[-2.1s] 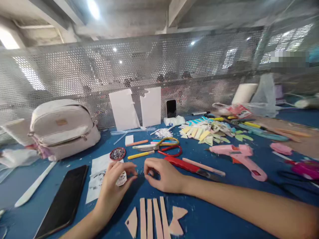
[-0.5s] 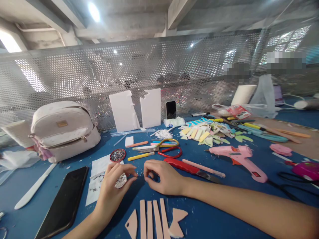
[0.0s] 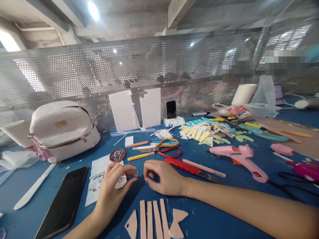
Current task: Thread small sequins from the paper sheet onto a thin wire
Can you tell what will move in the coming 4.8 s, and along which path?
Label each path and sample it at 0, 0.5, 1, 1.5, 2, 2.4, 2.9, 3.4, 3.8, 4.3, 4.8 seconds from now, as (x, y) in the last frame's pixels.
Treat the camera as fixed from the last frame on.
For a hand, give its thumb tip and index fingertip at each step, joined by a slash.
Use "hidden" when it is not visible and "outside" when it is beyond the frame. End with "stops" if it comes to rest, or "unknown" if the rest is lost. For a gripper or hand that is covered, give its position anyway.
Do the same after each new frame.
thin wire with small sequins: (141, 176) (141, 177) (141, 177) (141, 177) (141, 177) (141, 176) (141, 177) (144, 176) (145, 172) (153, 180) (151, 179)
left hand: (134, 175)/(136, 170) (134, 175)/(136, 170) (134, 175)/(135, 170) (134, 175)/(136, 171) (135, 175)/(136, 170) (135, 177)/(136, 170) (139, 178)/(140, 173) (140, 175)/(143, 170) (134, 171)/(137, 166) (149, 216)/(170, 217) (152, 216)/(169, 220)
right hand: (148, 179)/(149, 180) (149, 179)/(149, 180) (149, 178)/(150, 180) (149, 179)/(150, 180) (148, 177)/(149, 178) (148, 175)/(149, 177) (146, 179)/(147, 180) (141, 182)/(145, 174) (145, 162)/(149, 165) (152, 150)/(154, 155) (151, 153)/(153, 157)

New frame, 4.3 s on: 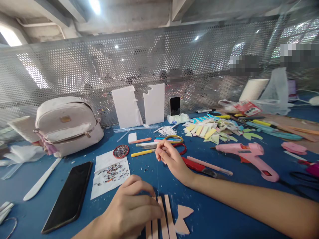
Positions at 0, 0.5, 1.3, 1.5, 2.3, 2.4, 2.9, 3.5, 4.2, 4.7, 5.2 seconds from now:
thin wire with small sequins: (158, 177) (156, 176) (148, 171) (148, 171) (146, 165) (147, 167) (147, 168) (147, 168) (146, 167) (149, 162) (147, 157)
left hand: (155, 213)/(177, 215) (158, 213)/(176, 217) (142, 171)/(145, 169) (143, 173)/(144, 169) (141, 168)/(144, 168) (144, 170)/(146, 169) (143, 167)/(143, 170) (143, 168)/(145, 171) (143, 165)/(147, 162) (141, 162)/(144, 164) (136, 160)/(140, 162)
right hand: (157, 147)/(158, 152) (155, 150)/(157, 154) (154, 154)/(157, 157) (152, 157)/(156, 159) (154, 151)/(155, 155) (154, 151)/(155, 155) (153, 153)/(156, 156) (152, 155)/(157, 159) (153, 155)/(157, 158) (156, 144)/(160, 148) (159, 140)/(160, 144)

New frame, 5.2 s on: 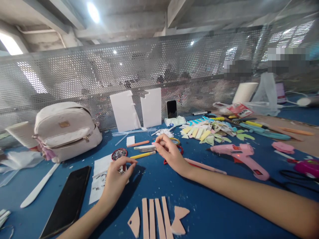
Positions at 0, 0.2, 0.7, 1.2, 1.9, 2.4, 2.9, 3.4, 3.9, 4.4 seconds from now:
thin wire with small sequins: (144, 159) (144, 161) (144, 164) (144, 169) (144, 171) (143, 169) (142, 173) stops
left hand: (134, 163)/(138, 165) (134, 163)/(138, 165) (137, 168)/(142, 169) (141, 169)/(145, 173) (140, 170)/(144, 173) (136, 169)/(139, 162) (134, 172)/(135, 164) stops
right hand: (156, 143)/(156, 146) (151, 158)/(153, 161) (151, 155)/(148, 157) (144, 166)/(141, 169) (145, 170)/(143, 171) (148, 165)/(148, 167) (150, 171)/(150, 173) stops

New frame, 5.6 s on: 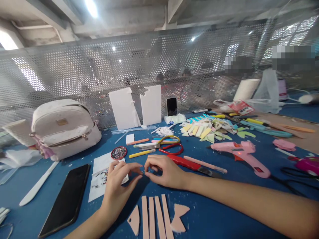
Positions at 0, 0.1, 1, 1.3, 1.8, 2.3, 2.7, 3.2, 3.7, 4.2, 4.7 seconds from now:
thin wire with small sequins: (144, 174) (144, 175) (149, 170) (143, 172) (145, 168) (146, 168) (146, 168) (144, 167) stops
left hand: (140, 173)/(142, 167) (142, 174)/(143, 167) (141, 177)/(144, 172) (139, 172)/(140, 166) (142, 170)/(143, 169) (144, 169)/(145, 171) (144, 169)/(146, 172) (139, 168)/(141, 171) (137, 167)/(137, 163) stops
right hand: (147, 173)/(147, 174) (146, 175)/(147, 174) (157, 146)/(155, 147) (144, 171)/(142, 169) (147, 158)/(148, 160) (147, 157)/(148, 160) (147, 158)/(148, 160) (147, 156)/(148, 159) (150, 160)/(150, 163) (149, 162)/(150, 166) (149, 162)/(150, 166)

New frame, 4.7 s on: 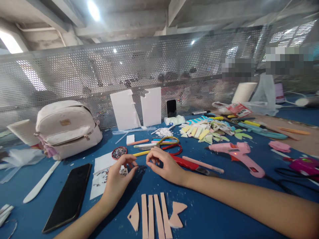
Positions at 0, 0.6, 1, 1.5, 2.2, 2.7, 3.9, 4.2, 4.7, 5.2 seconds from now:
thin wire with small sequins: (142, 166) (142, 167) (143, 168) (143, 168) (143, 168) (143, 169) (142, 169) (142, 171) (144, 173) (144, 173)
left hand: (135, 165)/(136, 160) (135, 167)/(136, 160) (135, 168)/(136, 161) (135, 167)/(135, 160) (136, 168)/(135, 160) (136, 168)/(134, 161) (135, 167)/(135, 161) (137, 169)/(137, 164) (141, 172)/(140, 165) (141, 172)/(140, 165)
right hand: (149, 161)/(150, 165) (149, 161)/(150, 164) (149, 159)/(151, 163) (150, 159)/(152, 163) (150, 160)/(151, 164) (149, 159)/(151, 163) (147, 163)/(149, 165) (146, 167)/(148, 168) (144, 171)/(146, 171) (144, 171)/(146, 172)

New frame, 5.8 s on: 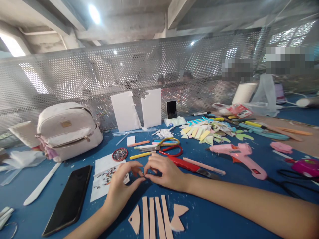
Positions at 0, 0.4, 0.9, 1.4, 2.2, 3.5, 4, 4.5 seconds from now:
thin wire with small sequins: (145, 176) (145, 176) (143, 173) (147, 171) (153, 168) (142, 172) (143, 172) hidden
left hand: (143, 176)/(143, 168) (142, 175)/(142, 167) (139, 171)/(140, 175) (142, 175)/(143, 179) (147, 182)/(148, 190) (137, 170)/(138, 173) (137, 171)/(138, 174) (134, 163)/(134, 165)
right hand: (146, 174)/(146, 175) (146, 174)/(147, 175) (146, 172)/(147, 171) (150, 158)/(151, 161) (158, 146)/(158, 147) unknown

